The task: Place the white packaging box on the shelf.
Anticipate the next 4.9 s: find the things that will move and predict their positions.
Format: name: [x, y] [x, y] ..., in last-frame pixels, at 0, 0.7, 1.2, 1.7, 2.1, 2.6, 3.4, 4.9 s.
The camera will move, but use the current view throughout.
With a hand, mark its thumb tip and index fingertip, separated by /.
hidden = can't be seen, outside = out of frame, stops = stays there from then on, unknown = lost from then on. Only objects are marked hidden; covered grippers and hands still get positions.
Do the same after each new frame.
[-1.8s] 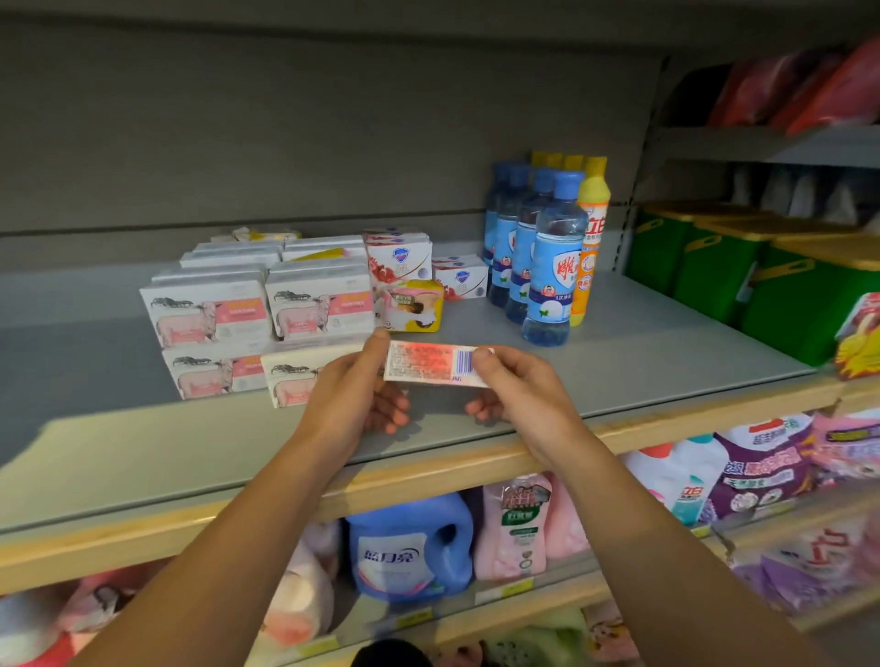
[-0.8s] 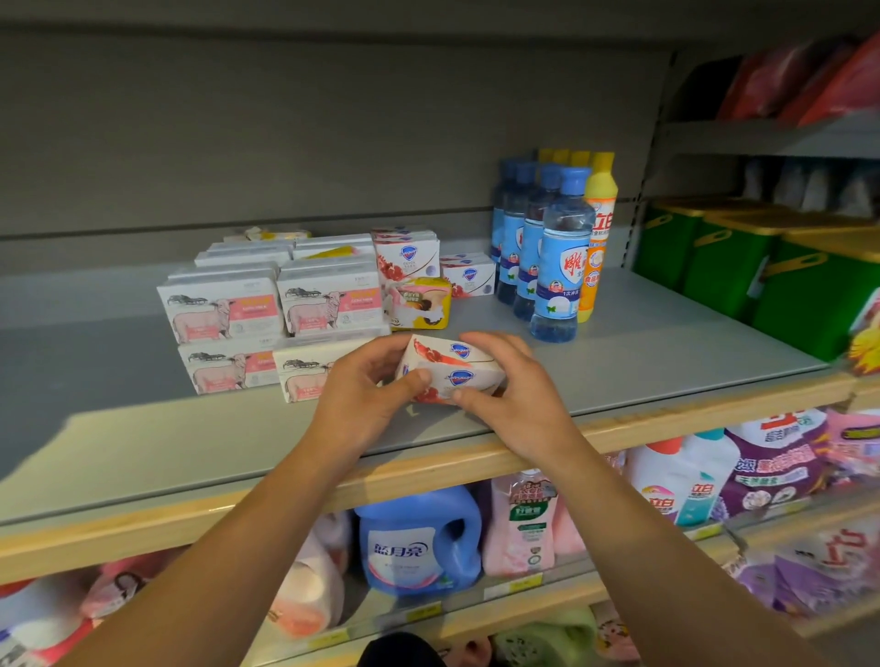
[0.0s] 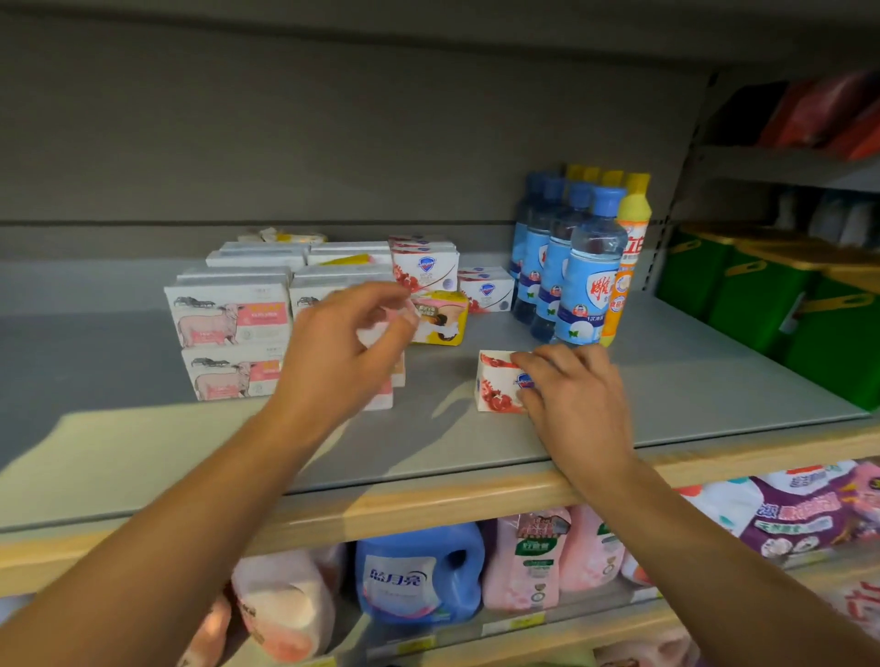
white soap box with pomegranate print: [506, 382] [488, 321] [477, 297] [479, 298] [491, 299] stops
yellow and pink soap packet: [439, 318] [439, 318] [439, 318] [439, 318] [435, 319] [476, 353] [432, 413] [726, 380]
left hand: [412, 313]/[415, 290] [372, 303]/[352, 277] [372, 299]/[354, 275] [373, 299]/[355, 274] [371, 301]/[354, 274] [376, 293]/[364, 253] [429, 399]/[431, 395] [561, 442]/[533, 418]
right hand: [527, 390]/[525, 357] [488, 332]/[494, 293] [480, 297]/[486, 279] [483, 315]/[487, 280] [444, 319]/[451, 292] [494, 347]/[499, 324] [455, 445]/[465, 371] [771, 374]/[800, 376]

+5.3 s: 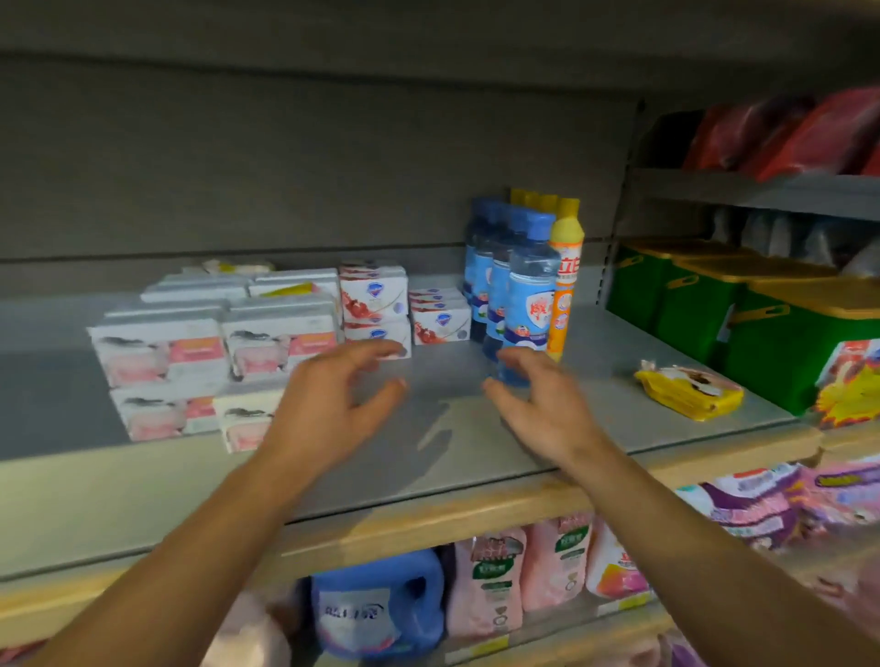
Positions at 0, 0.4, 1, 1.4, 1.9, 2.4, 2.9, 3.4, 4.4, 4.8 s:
white soap box with pomegranate print: [378, 337] [378, 337] [387, 341] [387, 343] [399, 345] [386, 342] [373, 393] [394, 444] [455, 372] [450, 373]
left hand: [398, 382]/[402, 347] [297, 339]/[281, 312] [299, 340]/[286, 313] [299, 340]/[288, 313] [297, 342]/[288, 315] [297, 343]/[286, 307] [330, 405]/[335, 354] [339, 427]/[359, 461] [355, 344]/[358, 319] [330, 343]/[315, 310]
right hand: [486, 383]/[496, 354] [379, 349]/[393, 319] [396, 355]/[406, 313] [400, 356]/[405, 321] [414, 333]/[418, 313] [410, 309]/[399, 303] [407, 355]/[396, 354] [417, 437]/[410, 422] [464, 374]/[464, 335] [463, 370]/[459, 333]

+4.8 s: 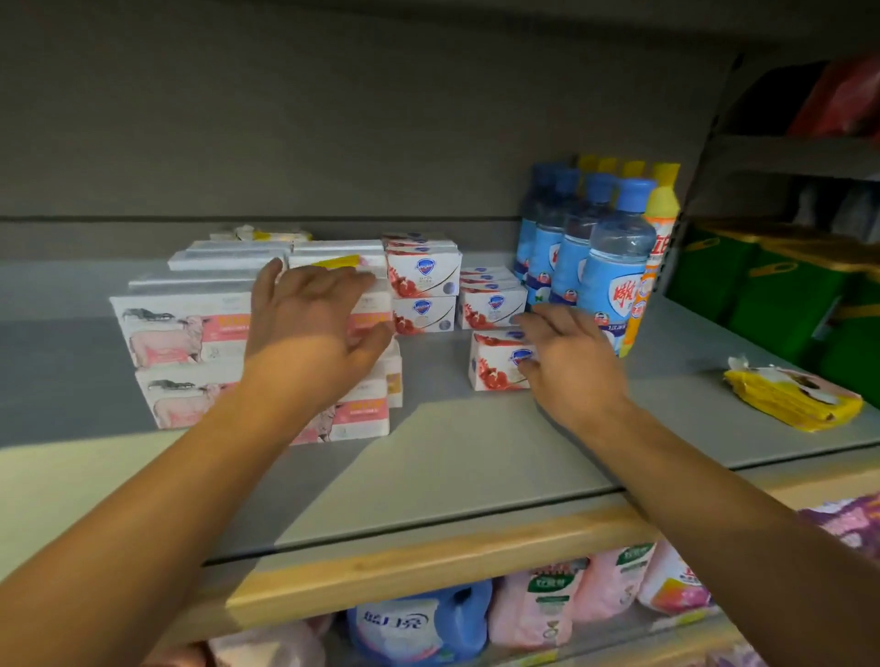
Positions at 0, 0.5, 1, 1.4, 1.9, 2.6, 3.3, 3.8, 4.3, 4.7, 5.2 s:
white soap box with pomegranate print: [505, 360] [493, 338] [492, 315] stops
white soap box with pomegranate print: [424, 272] [424, 272] [424, 272] [424, 272] [427, 265] [491, 370] [454, 430] [472, 420] [472, 424] [478, 412] [507, 373]
left hand: [386, 323]/[364, 283] [383, 325]/[364, 284] [377, 325]/[366, 282] [374, 322]/[366, 282] [376, 317]/[368, 281] [450, 367]/[431, 303] [392, 374]/[422, 428] [431, 432]/[424, 375] [429, 442]/[427, 371] [436, 437]/[439, 363] [365, 300]/[343, 270]
right hand: [526, 359]/[522, 316] [493, 352]/[494, 311] [479, 339]/[496, 293] [455, 284]/[466, 239] [440, 286]/[451, 241] [512, 388]/[524, 331] [491, 429]/[490, 404] [502, 438]/[505, 387] [505, 434]/[510, 391] [496, 424]/[502, 370] [532, 370]/[536, 323]

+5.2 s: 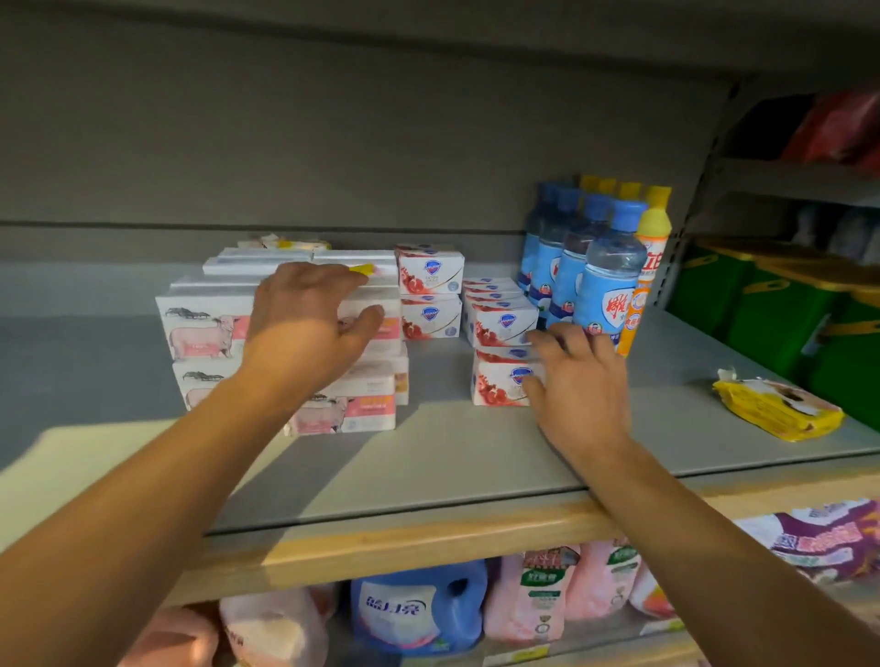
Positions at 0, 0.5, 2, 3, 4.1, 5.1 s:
white soap box with pomegranate print: [506, 378] [501, 344] [506, 336] stops
white soap box with pomegranate print: [430, 272] [430, 272] [434, 279] [459, 414] [469, 413] [517, 364]
left hand: [377, 306]/[358, 279] [372, 322]/[356, 294] [368, 319]/[357, 291] [419, 383]/[432, 409] [450, 439]/[456, 376] [381, 324]/[359, 288]
right hand: [528, 375]/[533, 332] [495, 362]/[503, 319] [444, 286]/[448, 260] [494, 438]/[497, 380] [486, 441]/[493, 394] [527, 364]/[525, 323]

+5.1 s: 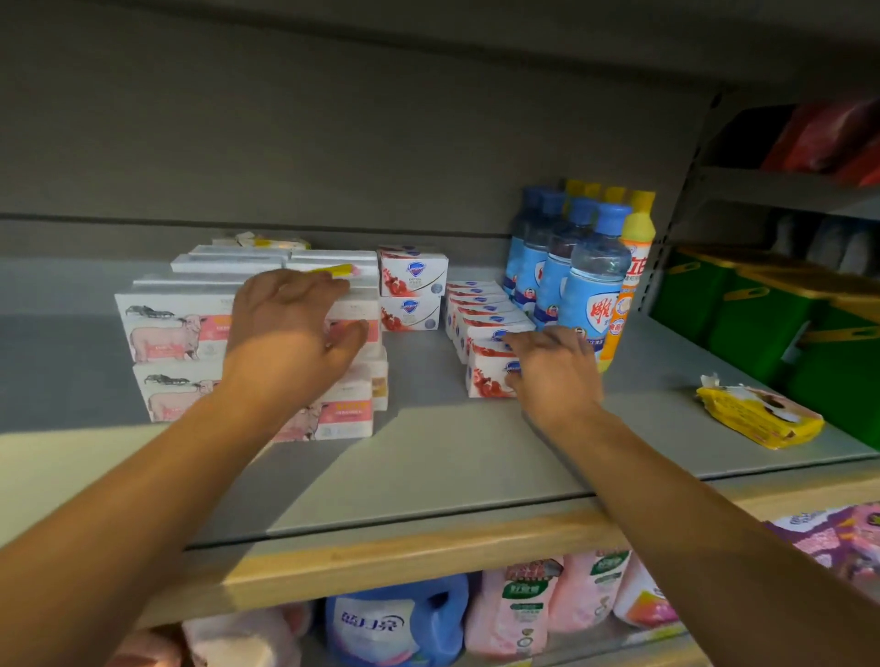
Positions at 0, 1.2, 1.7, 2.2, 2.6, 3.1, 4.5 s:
white soap box with pomegranate print: [414, 274] [414, 274] [413, 274] [427, 270] [476, 355] [436, 422] [495, 398]
left hand: [358, 326]/[336, 288] [355, 328]/[338, 292] [354, 324]/[338, 292] [353, 325]/[339, 294] [379, 320]/[364, 269] [403, 407]/[409, 418] [430, 429]/[432, 378]
right hand: [510, 368]/[509, 326] [461, 320]/[468, 287] [410, 284]/[422, 259] [433, 280]/[441, 241] [482, 368]/[488, 312] [455, 466]/[465, 378] [507, 416]/[519, 360]

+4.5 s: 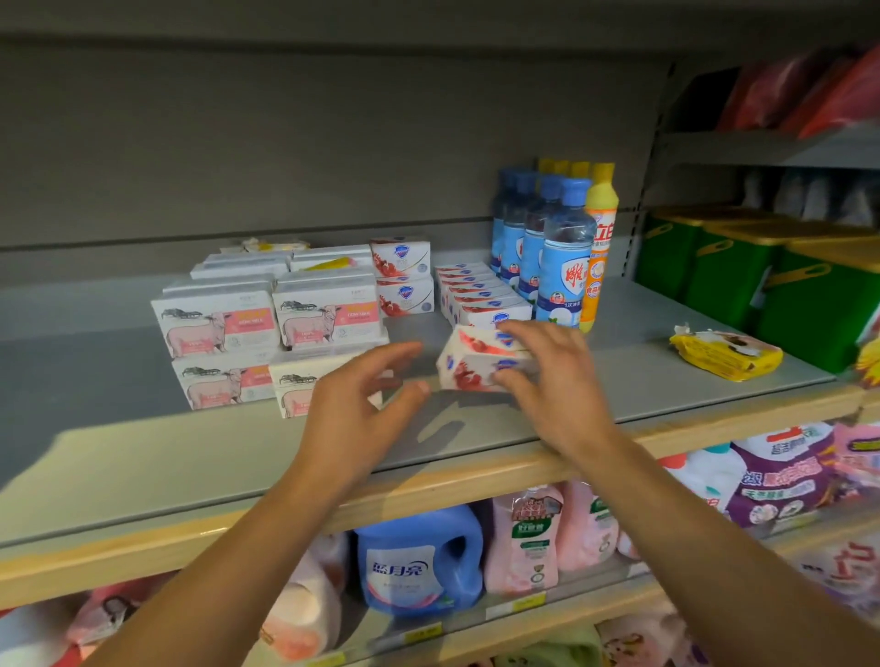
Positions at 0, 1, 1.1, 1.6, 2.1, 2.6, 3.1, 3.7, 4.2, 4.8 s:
white soap box with pomegranate print: [485, 359] [496, 335] stops
white soap box with pomegranate print: [401, 259] [401, 259] [401, 259] [401, 259] [403, 256] [437, 267] [434, 391] [439, 391] [440, 311] [461, 272]
left hand: [428, 383]/[425, 341] [361, 311]/[347, 282] [361, 310]/[347, 281] [359, 304]/[348, 283] [361, 304]/[350, 283] [365, 304]/[350, 271] [401, 379]/[408, 393] [404, 384]/[412, 363] [420, 328]/[417, 262] [359, 287]/[342, 284]
right hand: [496, 372]/[502, 324] [503, 340]/[500, 306] [499, 342]/[498, 305] [408, 275]/[413, 244] [408, 267]/[412, 244] [442, 275]/[443, 237] [458, 423]/[459, 351] [468, 390]/[475, 360] [451, 333]/[452, 275] [477, 270]/[474, 245]

